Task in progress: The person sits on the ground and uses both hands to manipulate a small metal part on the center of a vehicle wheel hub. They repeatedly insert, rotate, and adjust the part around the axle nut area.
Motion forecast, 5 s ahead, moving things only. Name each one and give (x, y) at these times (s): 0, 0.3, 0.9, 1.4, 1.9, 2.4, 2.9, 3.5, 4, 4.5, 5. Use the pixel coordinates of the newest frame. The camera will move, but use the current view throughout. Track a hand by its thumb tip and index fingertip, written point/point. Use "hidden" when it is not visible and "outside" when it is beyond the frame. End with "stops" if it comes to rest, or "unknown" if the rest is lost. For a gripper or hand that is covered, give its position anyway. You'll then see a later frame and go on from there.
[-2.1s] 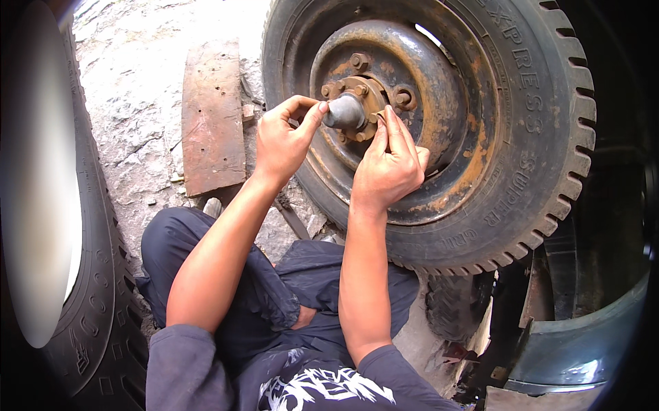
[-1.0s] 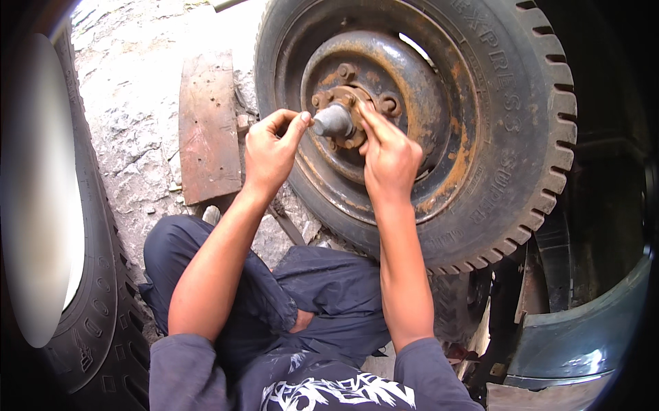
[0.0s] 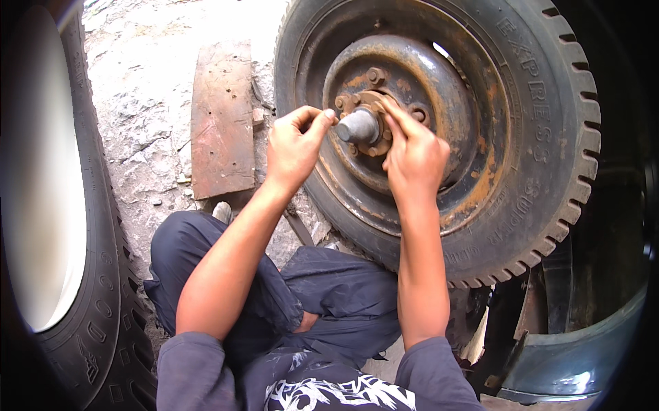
small folded brown sandpaper piece: (379, 103) (378, 95) (378, 85) (381, 99) (391, 114) (386, 102) (388, 118) (384, 98) (396, 128) (387, 107) (385, 94)
left hand: (331, 114)/(328, 121) (328, 116)/(326, 122) (341, 126)/(339, 123) (361, 137)/(341, 120) (359, 144)/(340, 119) (360, 143)/(342, 123) (350, 140)/(336, 120) stops
right hand: (385, 114)/(382, 102) (384, 110)/(380, 99) (384, 102)/(383, 86) (391, 118)/(396, 96) (396, 125)/(400, 109) (391, 119)/(395, 100) (390, 134)/(397, 113) (390, 115)/(392, 96) (395, 138)/(402, 119) (387, 125)/(395, 105) (386, 109)/(392, 91)

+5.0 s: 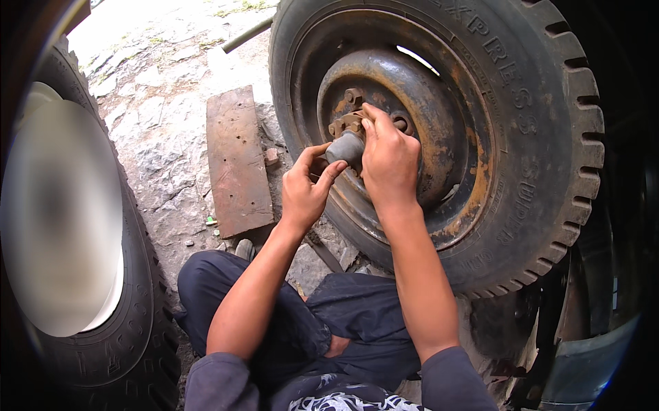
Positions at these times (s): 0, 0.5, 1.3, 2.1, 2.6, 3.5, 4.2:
small folded brown sandpaper piece: (362, 111) (373, 133) (374, 141) (372, 129) (377, 141) (360, 139) (323, 246)
right hand: (368, 125)/(370, 105) (378, 143)/(379, 126) (381, 150)/(384, 132) (377, 142)/(378, 126) (385, 153)/(386, 132) (370, 150)/(369, 131) (327, 253)/(329, 241)

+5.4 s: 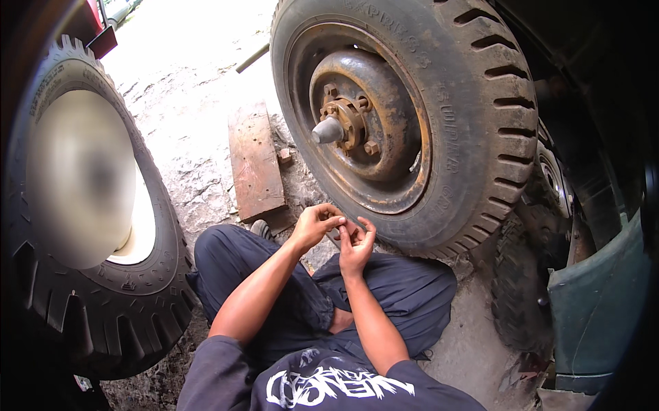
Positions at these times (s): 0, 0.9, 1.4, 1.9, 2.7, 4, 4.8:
small folded brown sandpaper piece: (344, 226) (357, 122) (347, 107) (350, 123) (337, 106) (346, 115) (341, 107)
dark brown sandpaper strip: (329, 219) (320, 196) (310, 183) (311, 186) (305, 184) (299, 184) (310, 188)
left hand: (342, 219)/(341, 218) (337, 186)/(335, 188) (323, 173)/(322, 176) (322, 172)/(323, 175) (303, 168)/(308, 168) (308, 169)/(312, 171) (323, 175)/(325, 177)
right hand: (342, 227)/(348, 220) (356, 139)/(359, 120) (351, 120)/(351, 102) (355, 136)/(353, 118) (343, 118)/(340, 105) (349, 126)/(346, 115) (351, 120)/(348, 107)

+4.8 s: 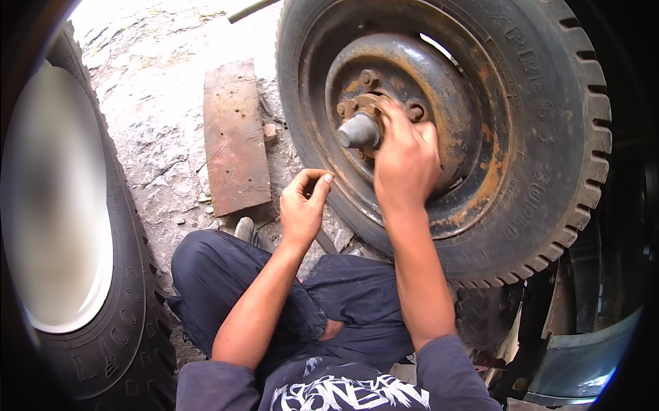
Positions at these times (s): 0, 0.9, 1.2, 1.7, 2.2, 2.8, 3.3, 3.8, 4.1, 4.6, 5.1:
small folded brown sandpaper piece: (377, 102) (380, 102) (386, 108) (385, 141) (387, 118) (386, 118) (386, 128) (390, 119) (390, 114) (393, 139) (394, 138)
left hand: (328, 176)/(329, 177) (333, 179)/(333, 181) (328, 182)/(332, 184) (325, 179)/(330, 179) (324, 175)/(329, 176) (323, 177)/(329, 178) (322, 190)/(328, 191) (321, 176)/(329, 186) (314, 175)/(321, 191) (333, 185)/(326, 206) (342, 190)/(333, 213)
right hand: (387, 124)/(386, 105) (386, 127)/(386, 102) (388, 127)/(391, 105) (381, 155)/(389, 132) (386, 142)/(389, 119) (386, 136)/(390, 114) (385, 148)/(386, 129) (387, 137)/(392, 117) (386, 134)/(392, 115) (394, 154)/(399, 134) (397, 161)/(399, 132)

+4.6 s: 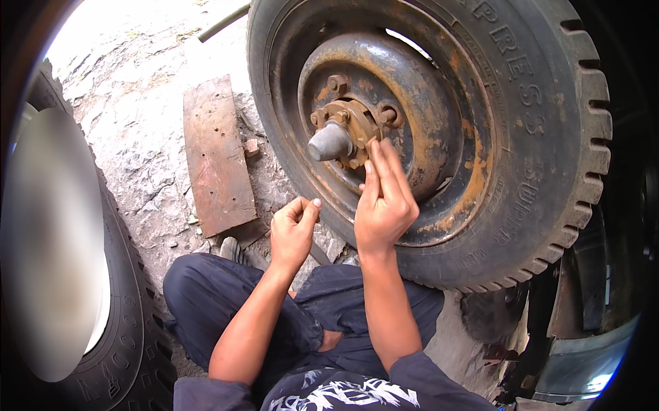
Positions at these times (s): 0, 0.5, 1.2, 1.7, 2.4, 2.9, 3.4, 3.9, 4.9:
small folded brown sandpaper piece: (371, 145) (372, 143) (365, 115) (368, 138) (361, 133) (342, 107) (350, 123) (369, 142) (303, 237)
left hand: (315, 198)/(311, 219) (324, 203)/(318, 226) (314, 200)/(311, 228) (308, 194)/(310, 221) (302, 197)/(304, 223) (288, 194)/(291, 220) (296, 198)/(299, 223) (312, 202)/(312, 224) (306, 201)/(306, 217)
right hand: (373, 161)/(377, 139) (377, 167)/(376, 138) (371, 135)/(365, 110) (373, 156)/(368, 133) (375, 145)/(365, 124) (356, 123)/(351, 111) (366, 151)/(357, 126) (376, 167)/(371, 140) (308, 242)/(308, 232)

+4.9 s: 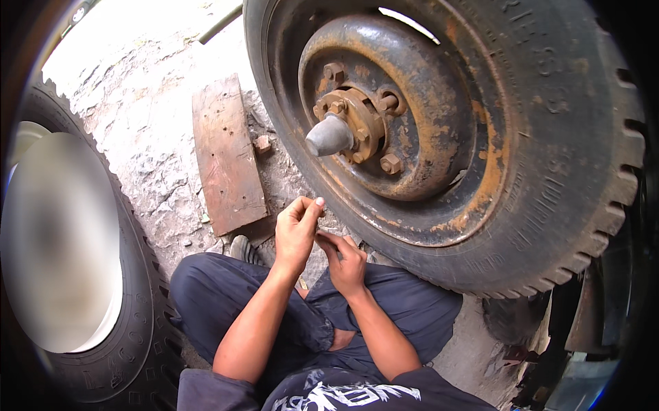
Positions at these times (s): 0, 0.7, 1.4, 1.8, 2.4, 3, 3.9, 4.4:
small folded brown sandpaper piece: (318, 235) (343, 234) (332, 228) (321, 235) (310, 240) (308, 248) (315, 244) (315, 236)
dark brown sandpaper strip: (320, 213) (328, 224) (309, 162) (341, 87) (345, 88) (350, 106) (357, 106) (362, 95)
left hand: (319, 198)/(320, 215) (345, 225)/(334, 221) (328, 166)/(319, 151) (342, 74)/(338, 66) (346, 84)/(348, 78) (341, 94)/(351, 91) (350, 98)/(359, 97) (347, 100)/(360, 97)
right hand: (323, 240)/(323, 229) (349, 231)/(349, 219) (345, 230)/(330, 220) (335, 232)/(318, 225) (322, 236)/(306, 232) (322, 241)/(304, 239) (329, 236)/(312, 232) (329, 233)/(312, 229)

